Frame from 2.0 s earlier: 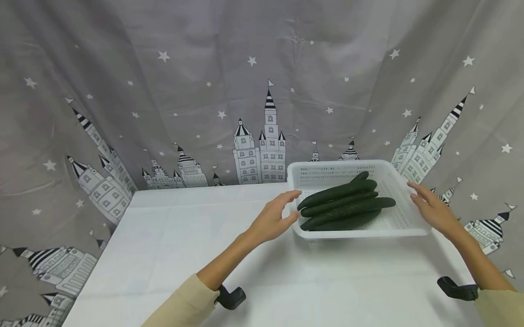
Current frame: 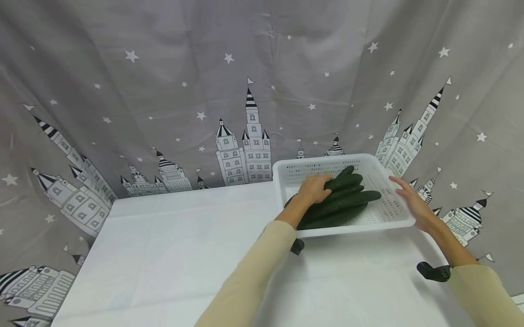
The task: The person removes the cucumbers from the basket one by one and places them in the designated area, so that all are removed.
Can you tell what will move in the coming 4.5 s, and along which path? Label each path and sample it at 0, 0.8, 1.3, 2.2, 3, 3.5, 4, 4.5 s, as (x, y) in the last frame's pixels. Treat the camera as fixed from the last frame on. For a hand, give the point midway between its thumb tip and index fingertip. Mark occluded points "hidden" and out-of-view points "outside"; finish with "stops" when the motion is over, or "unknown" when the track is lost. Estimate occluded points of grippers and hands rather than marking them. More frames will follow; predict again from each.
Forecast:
dark green cucumber: (329, 187) (326, 175) (302, 172) (246, 218) (244, 237) (244, 236) (250, 237) (250, 237)
left hand: (322, 183) (323, 169) (301, 161) (240, 194) (234, 213) (235, 214) (234, 215) (257, 199)

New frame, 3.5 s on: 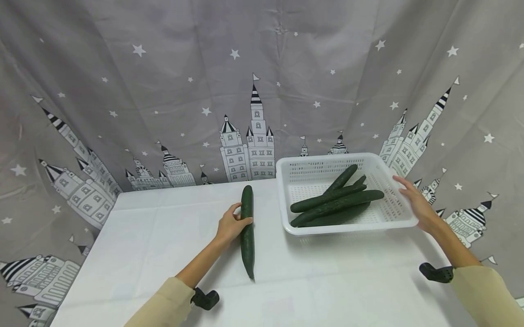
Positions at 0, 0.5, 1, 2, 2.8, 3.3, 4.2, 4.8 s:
dark green cucumber: (327, 197) (327, 197) (327, 197) (327, 197) (329, 194) (328, 179) (257, 187) (236, 222)
left hand: (237, 210) (236, 211) (260, 195) (320, 190) (320, 192) (319, 176) (248, 179) (227, 209)

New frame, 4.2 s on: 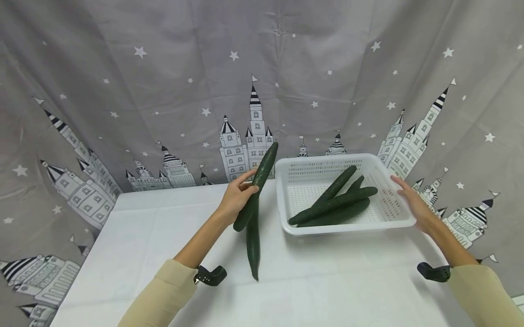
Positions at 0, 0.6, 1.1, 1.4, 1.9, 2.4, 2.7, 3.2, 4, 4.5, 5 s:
dark green cucumber: (256, 186) (236, 221) (237, 225) stops
dark green cucumber: (332, 203) (332, 203) (332, 203) (332, 203) (332, 203) (332, 203) (332, 203) (332, 203) (335, 202) (339, 187) (320, 177)
left hand: (248, 178) (227, 209) (229, 213) (231, 214) (228, 207) (273, 193) (304, 195) (323, 195) (328, 200) (328, 186) (312, 175)

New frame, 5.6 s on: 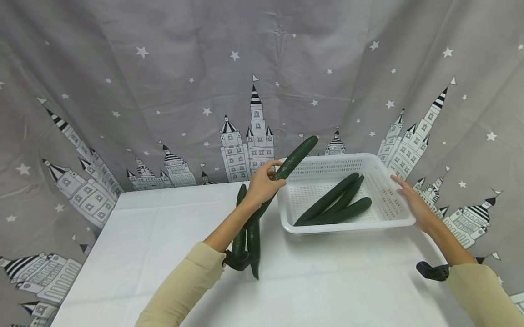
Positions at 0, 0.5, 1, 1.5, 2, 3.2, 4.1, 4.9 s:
dark green cucumber: (276, 181) (243, 192) (224, 215) (225, 224) stops
left hand: (274, 172) (237, 184) (217, 201) (218, 210) (219, 211) (260, 194) (333, 212) (337, 214)

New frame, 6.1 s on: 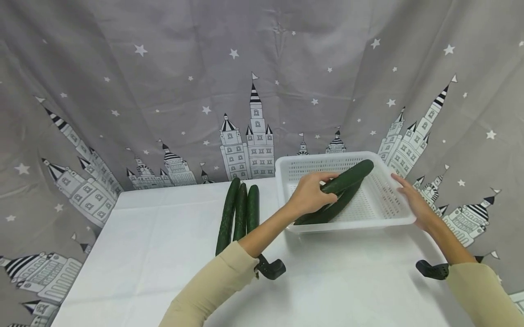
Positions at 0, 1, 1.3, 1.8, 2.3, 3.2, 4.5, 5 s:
dark green cucumber: (330, 188) (221, 197) (209, 211) (207, 220) (213, 221) (209, 222) stops
left hand: (325, 186) (218, 188) (204, 198) (202, 206) (207, 207) (201, 205) (296, 187) (315, 188)

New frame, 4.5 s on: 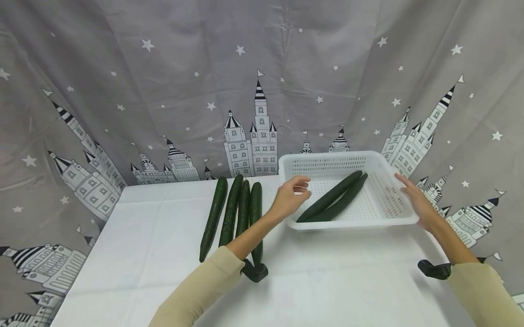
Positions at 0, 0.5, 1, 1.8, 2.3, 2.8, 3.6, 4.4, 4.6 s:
dark green cucumber: (329, 196) (329, 196) (329, 196) (333, 194) (333, 194) (335, 186) (306, 159) (222, 186) (212, 193)
left hand: (299, 185) (319, 186) (329, 188) (323, 195) (322, 195) (327, 185) (297, 156) (215, 178) (204, 185)

